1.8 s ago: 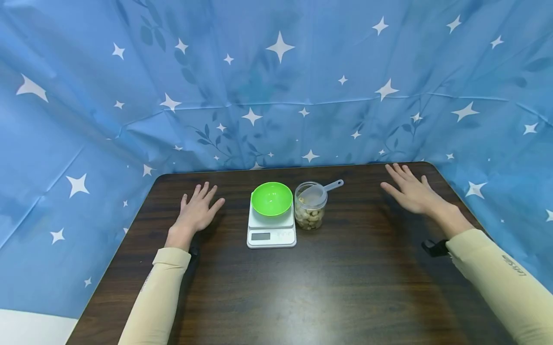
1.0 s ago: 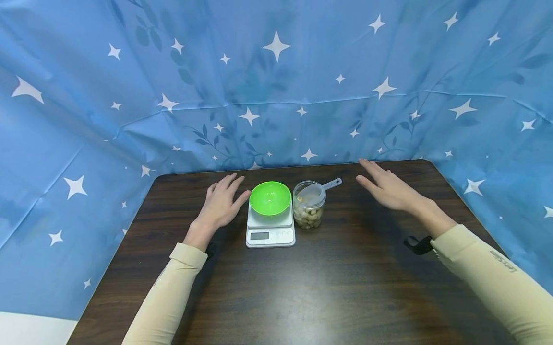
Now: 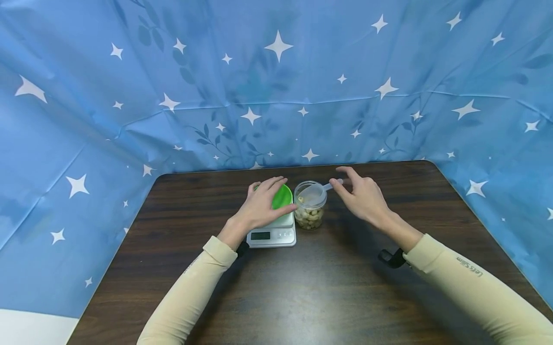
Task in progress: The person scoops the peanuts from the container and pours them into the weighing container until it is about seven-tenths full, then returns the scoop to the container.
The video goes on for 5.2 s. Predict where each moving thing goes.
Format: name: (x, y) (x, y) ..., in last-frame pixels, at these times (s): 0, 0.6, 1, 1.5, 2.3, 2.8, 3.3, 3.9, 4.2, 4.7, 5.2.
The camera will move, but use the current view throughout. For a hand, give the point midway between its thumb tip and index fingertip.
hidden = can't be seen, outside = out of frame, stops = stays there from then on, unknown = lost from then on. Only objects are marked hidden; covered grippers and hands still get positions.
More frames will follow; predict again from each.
left hand: (296, 193) (309, 195) (312, 194) stops
right hand: (338, 174) (333, 177) (334, 177) (333, 174) (324, 169) (315, 174) (309, 180) (309, 177) (314, 171) (313, 174) (317, 170)

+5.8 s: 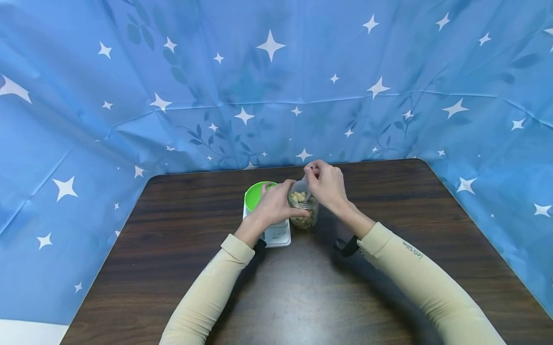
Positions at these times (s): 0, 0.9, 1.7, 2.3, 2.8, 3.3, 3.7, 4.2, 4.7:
translucent plastic scoop: (302, 189) (301, 190) (308, 184) (307, 186) (311, 181) (314, 178) (308, 183) (313, 178) (314, 177)
right hand: (311, 168) (310, 170) (324, 161) (321, 163) (327, 158) (331, 155) (324, 162) (331, 157) (334, 157)

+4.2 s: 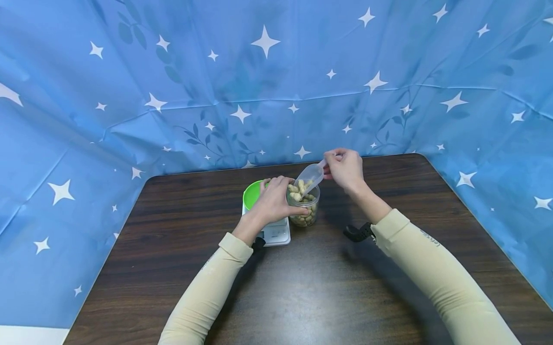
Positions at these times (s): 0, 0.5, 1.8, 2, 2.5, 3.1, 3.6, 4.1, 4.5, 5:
translucent plastic scoop: (311, 176) (313, 174) (314, 175) (314, 173) (304, 170) (291, 171) (286, 171) (290, 167) (299, 166) (306, 175)
left hand: (306, 197) (306, 197) (304, 193) (298, 192) (274, 193) (264, 198) (264, 198) (264, 198) (265, 194) (283, 192)
right hand: (329, 154) (332, 154) (336, 157) (338, 154) (329, 150) (313, 149) (303, 146) (307, 142) (317, 140) (317, 148)

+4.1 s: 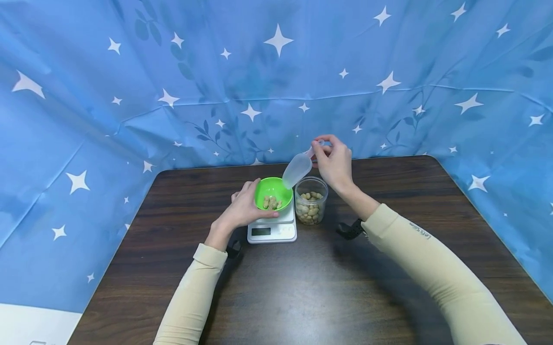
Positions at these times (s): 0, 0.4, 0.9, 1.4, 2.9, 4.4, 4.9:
translucent plastic scoop: (300, 166) (309, 165) (316, 174) (312, 178) (306, 189) (311, 184) (315, 178)
left hand: (272, 195) (274, 192) (292, 190) (306, 191) (315, 193) stops
right hand: (317, 141) (328, 139) (328, 147) (317, 158) (305, 178) (320, 158) (331, 153)

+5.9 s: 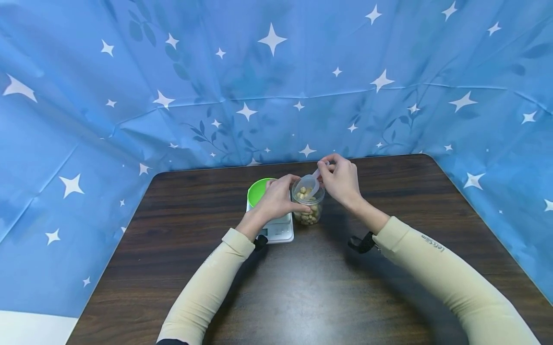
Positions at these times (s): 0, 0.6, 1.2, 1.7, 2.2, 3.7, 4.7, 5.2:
translucent plastic scoop: (308, 185) (313, 179) (317, 175) (322, 173) (321, 170) (291, 171) (295, 167) (301, 166)
left hand: (310, 194) (310, 194) (310, 194) (310, 194) (310, 191) (267, 197) (267, 196) (274, 195)
right hand: (324, 162) (335, 157) (343, 155) (348, 155) (349, 151) (309, 148) (312, 141) (320, 139)

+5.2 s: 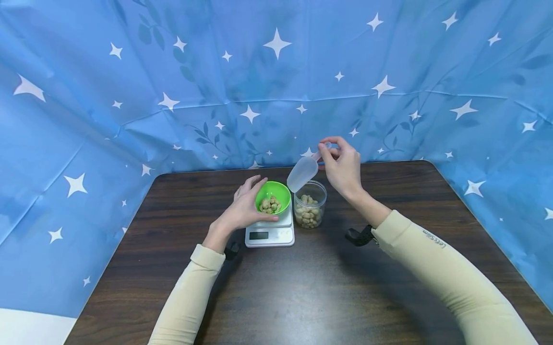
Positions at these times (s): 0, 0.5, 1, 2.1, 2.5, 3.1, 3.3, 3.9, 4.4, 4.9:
translucent plastic scoop: (305, 170) (313, 175) (314, 181) (307, 192) (307, 191) (308, 189) (308, 188) (309, 186) (308, 188) (312, 185)
left hand: (277, 198) (294, 195) (305, 194) (312, 196) stops
right hand: (323, 143) (329, 148) (321, 159) (309, 182) (308, 178) (313, 170) (313, 168) (319, 160) (319, 164) (327, 160)

